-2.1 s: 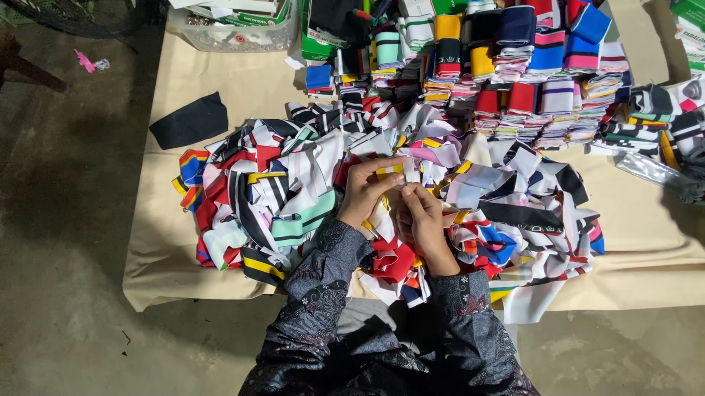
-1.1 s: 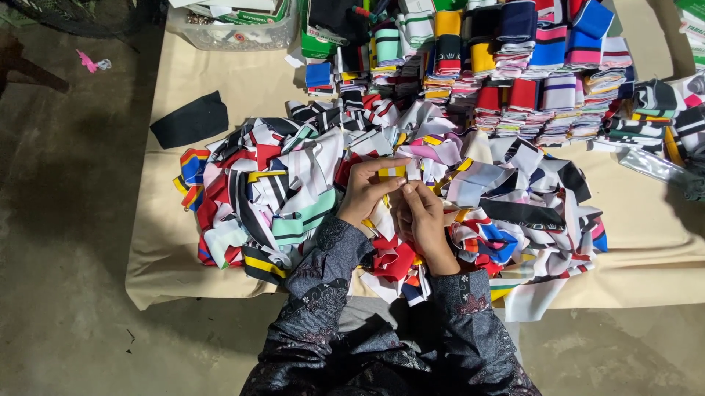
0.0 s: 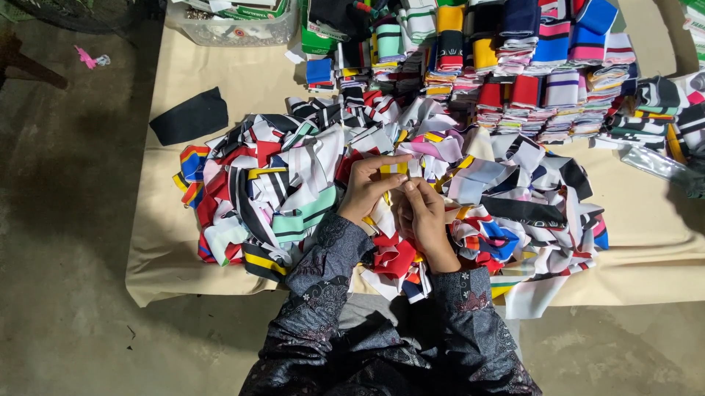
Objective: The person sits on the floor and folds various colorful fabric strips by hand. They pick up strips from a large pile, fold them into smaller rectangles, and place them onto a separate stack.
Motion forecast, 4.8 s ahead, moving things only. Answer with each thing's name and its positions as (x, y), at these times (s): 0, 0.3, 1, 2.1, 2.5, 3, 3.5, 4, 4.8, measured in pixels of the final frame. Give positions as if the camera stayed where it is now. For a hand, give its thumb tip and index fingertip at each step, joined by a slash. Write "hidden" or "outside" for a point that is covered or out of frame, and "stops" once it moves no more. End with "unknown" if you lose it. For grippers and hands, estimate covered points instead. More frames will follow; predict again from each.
white fabric strip with yellow stripes: (398, 168) (400, 167) (400, 171) (390, 132) (398, 132) (391, 131) (389, 130) (392, 131) (396, 131)
small metal thread snips: (408, 178) (408, 179) (407, 179) (420, 148) (425, 136) (411, 143) stops
left hand: (408, 178)/(409, 155) (405, 173)/(407, 154) (406, 172)/(407, 156) (381, 143)/(401, 110) (400, 123)/(409, 106) (399, 123)/(401, 106) (400, 127)/(397, 108) (405, 132)/(403, 113) (410, 135)/(409, 116)
right hand: (411, 182)/(400, 192) (410, 183)/(398, 190) (410, 183)/(399, 193) (442, 124)/(430, 135) (433, 131)/(420, 141) (415, 140)/(411, 154) stops

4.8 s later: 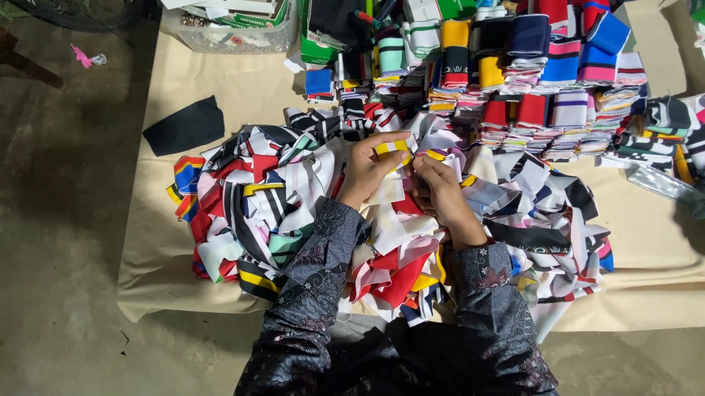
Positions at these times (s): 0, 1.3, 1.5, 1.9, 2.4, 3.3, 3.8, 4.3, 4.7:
white fabric strip with yellow stripes: (395, 148) (398, 152) (398, 153) (398, 152) (400, 155) (398, 155) (392, 152) (387, 149) (376, 139)
small metal thread snips: (413, 158) (414, 158) (414, 158) (414, 158) (414, 158) (414, 158) (411, 156) (418, 144) (406, 153)
left hand: (410, 152)/(410, 133) (411, 153)/(412, 133) (410, 151)/(413, 135) (415, 158)/(415, 132) (410, 149)/(414, 131) (407, 146)/(414, 130) (405, 146)/(407, 126) (395, 147)/(399, 122) (387, 132)/(396, 118)
right hand: (415, 159)/(411, 174) (418, 157)/(412, 173) (417, 158)/(412, 174) (418, 157)/(413, 174) (418, 158)/(413, 174) (417, 160)/(411, 173) (417, 157)/(411, 173) (428, 142)/(416, 151) (415, 156)/(411, 171)

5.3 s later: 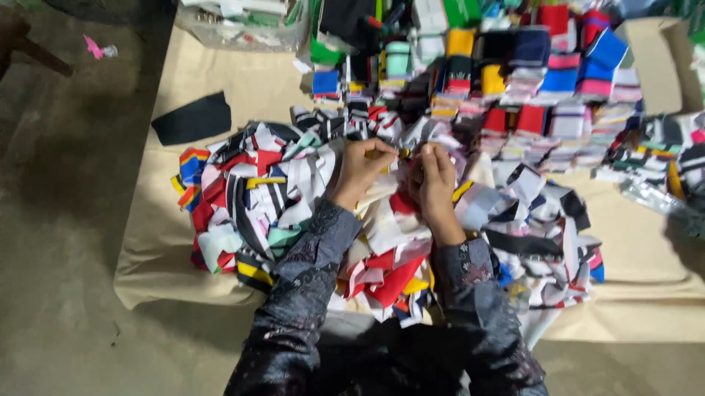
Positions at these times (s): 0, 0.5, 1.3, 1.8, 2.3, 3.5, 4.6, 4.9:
white fabric strip with yellow stripes: (384, 161) (398, 158) (387, 137) (383, 146) (383, 142) (389, 149) stops
left hand: (396, 154)/(399, 150) (394, 156)/(400, 140) (390, 136)/(403, 114) (383, 136)/(396, 128) (395, 144)/(394, 123) (404, 152)/(404, 130) (409, 159)/(411, 134) (401, 143)/(406, 130)
right hand: (429, 145)/(418, 155) (446, 153)/(430, 155) (405, 154)/(399, 167) (417, 153)/(412, 146) (408, 159)/(404, 155) (412, 160)/(406, 156) stops

